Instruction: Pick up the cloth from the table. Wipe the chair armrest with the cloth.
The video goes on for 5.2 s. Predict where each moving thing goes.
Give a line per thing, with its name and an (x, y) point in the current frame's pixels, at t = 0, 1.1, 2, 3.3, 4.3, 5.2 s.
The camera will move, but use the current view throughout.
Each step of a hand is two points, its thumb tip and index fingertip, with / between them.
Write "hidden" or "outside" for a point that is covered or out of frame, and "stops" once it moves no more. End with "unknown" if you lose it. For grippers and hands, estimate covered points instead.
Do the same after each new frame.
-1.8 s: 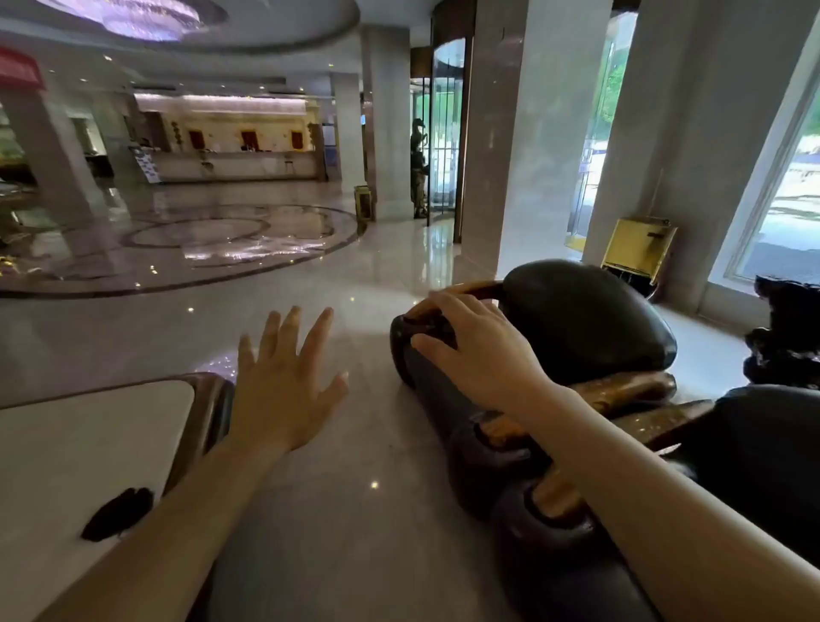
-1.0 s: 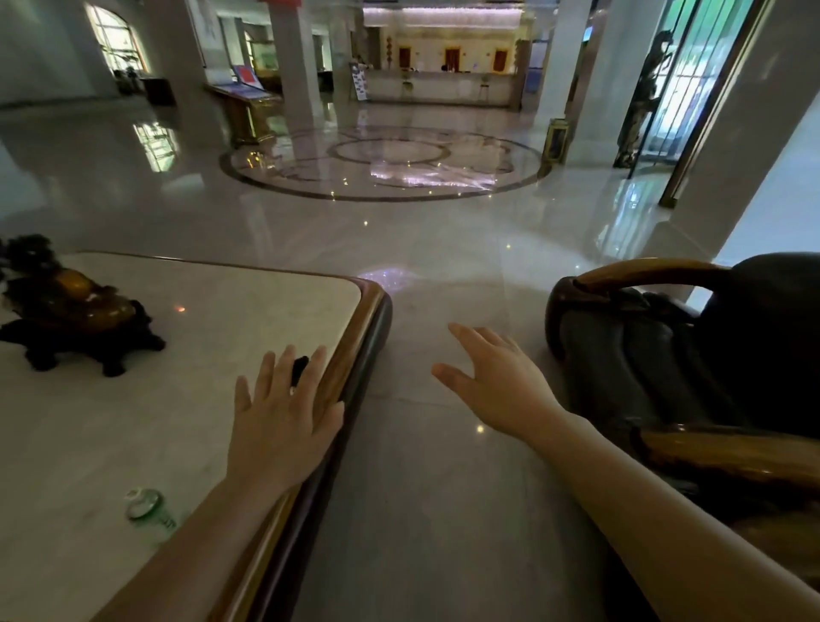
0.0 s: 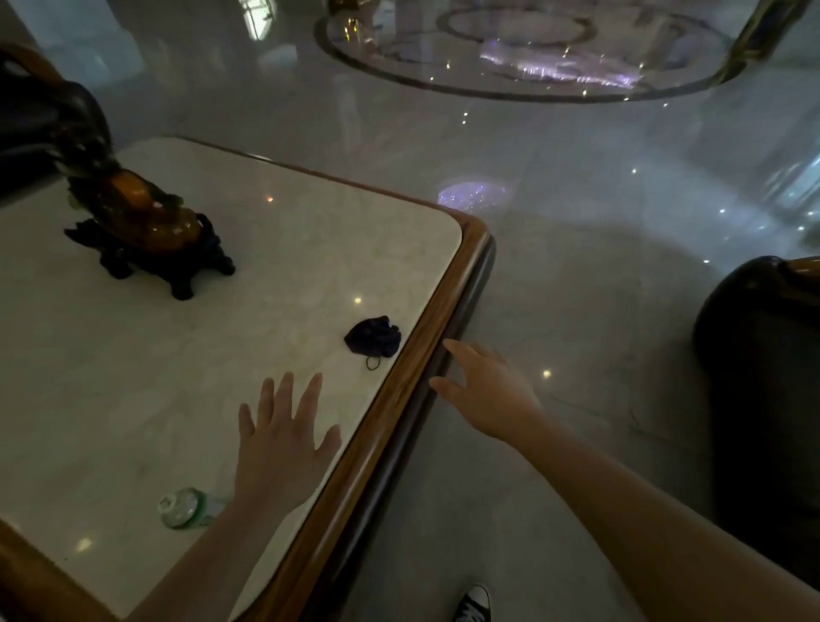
dark cloth: (373, 337) (363, 331) (386, 355) (644, 431) outside outside
left hand: (333, 420)/(311, 372) (355, 383)/(340, 367) (361, 372)/(348, 356) (597, 412)/(597, 380) outside outside
right hand: (432, 372)/(448, 332) (359, 347)/(359, 322) (400, 357)/(389, 342) (654, 440)/(659, 420) outside outside

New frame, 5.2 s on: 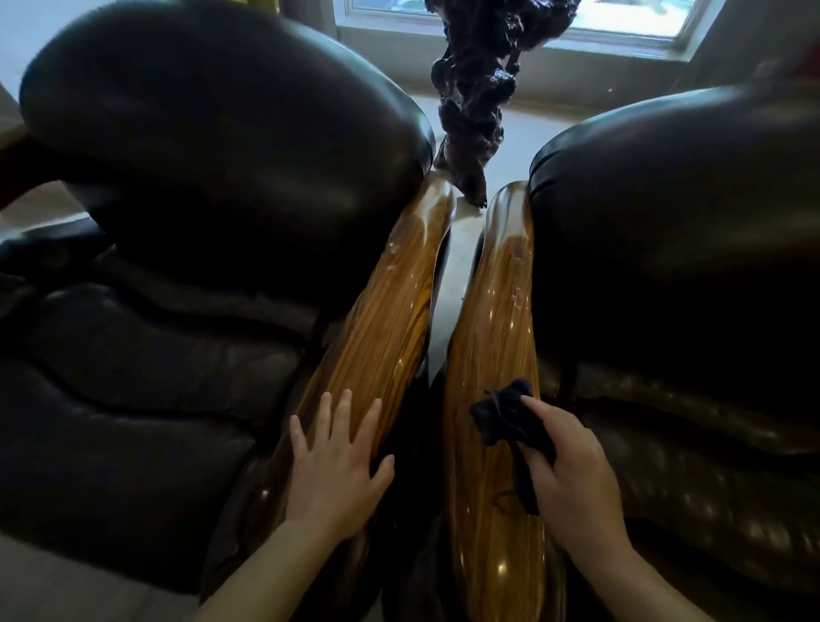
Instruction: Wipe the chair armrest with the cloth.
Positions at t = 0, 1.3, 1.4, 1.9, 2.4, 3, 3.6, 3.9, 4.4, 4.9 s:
dark cloth: (510, 419) (499, 323) (493, 336) (499, 324) (493, 318) (500, 300) (504, 256) (507, 272) (507, 242) (515, 242)
left hand: (391, 454)/(373, 395) (409, 342)/(407, 312) (408, 341)/(406, 311) (407, 340)/(406, 311) (407, 341)/(405, 311) (408, 342)/(405, 308) (405, 341)/(399, 304) stops
right hand: (523, 446)/(521, 399) (495, 348)/(503, 326) (493, 365)/(498, 340) (498, 348)/(501, 324) (486, 342)/(488, 316) (501, 319)/(505, 298) (497, 270)/(509, 256) (504, 268)/(512, 260) (495, 259)/(510, 245) (496, 258)/(512, 240)

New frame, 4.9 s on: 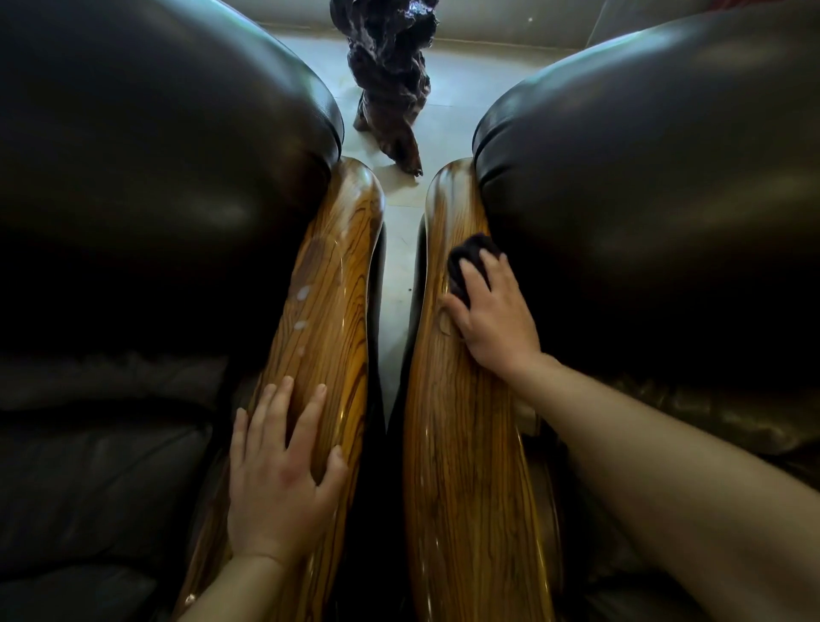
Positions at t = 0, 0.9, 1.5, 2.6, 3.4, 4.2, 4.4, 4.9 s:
dark cloth: (470, 263) (435, 380) (474, 320) (457, 303) (450, 356) (302, 350) (301, 408) (312, 402)
left hand: (335, 450)/(319, 387) (335, 448)/(319, 387) (335, 449)/(318, 389) (334, 447)/(317, 388) (320, 456)/(307, 394) (284, 458)/(267, 411) (281, 460)/(272, 421) (277, 462)/(273, 418)
right hand: (447, 291)/(465, 258) (428, 433)/(413, 405) (444, 350)/(462, 319) (429, 320)/(446, 281) (424, 386)/(434, 341) (285, 377)/(283, 334) (293, 455)/(288, 422) (307, 434)/(307, 404)

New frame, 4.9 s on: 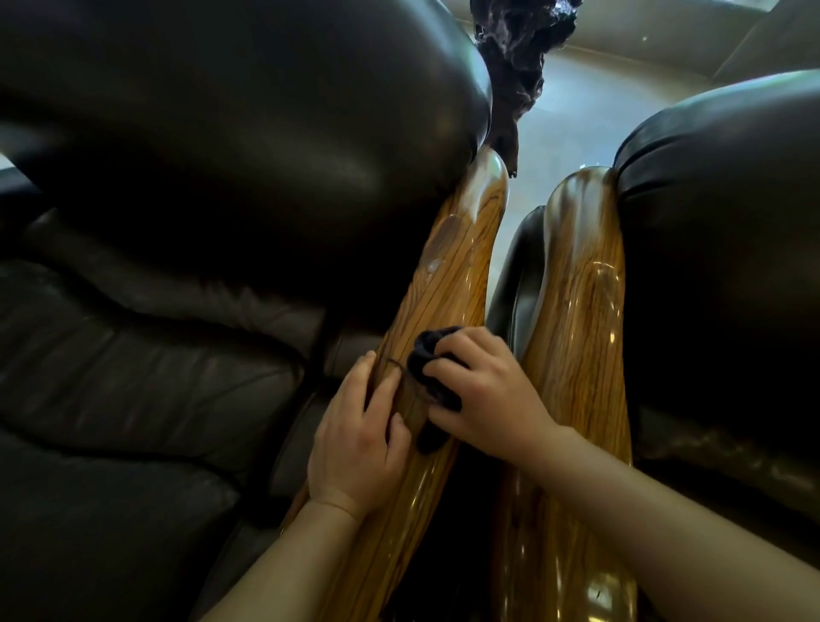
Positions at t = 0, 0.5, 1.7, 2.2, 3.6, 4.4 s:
dark cloth: (437, 368) (447, 316) (464, 211) (438, 286) (398, 402) (391, 393)
left hand: (397, 415)/(392, 374) (421, 435)/(417, 381) (418, 429)/(422, 378) (416, 426)/(419, 380) (373, 577)/(372, 496) (370, 575)/(375, 493)
right hand: (429, 396)/(430, 369) (439, 347)/(432, 312) (443, 218)/(463, 199) (423, 307)/(426, 272) (359, 451)/(365, 402) (364, 433)/(361, 393)

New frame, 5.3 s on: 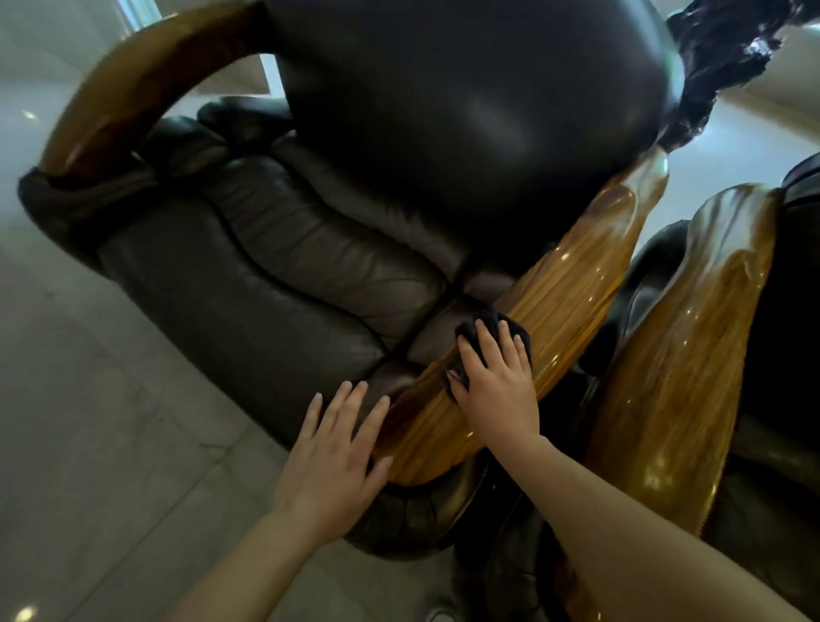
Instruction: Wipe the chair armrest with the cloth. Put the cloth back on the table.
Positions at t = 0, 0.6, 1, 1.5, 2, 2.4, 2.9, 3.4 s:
dark cloth: (488, 344) (264, 457) (26, 574) outside hidden hidden hidden hidden
left hand: (391, 453)/(384, 391) (186, 567)/(159, 511) outside outside unknown
right hand: (453, 371)/(463, 337) (256, 477)/(249, 449) outside outside unknown

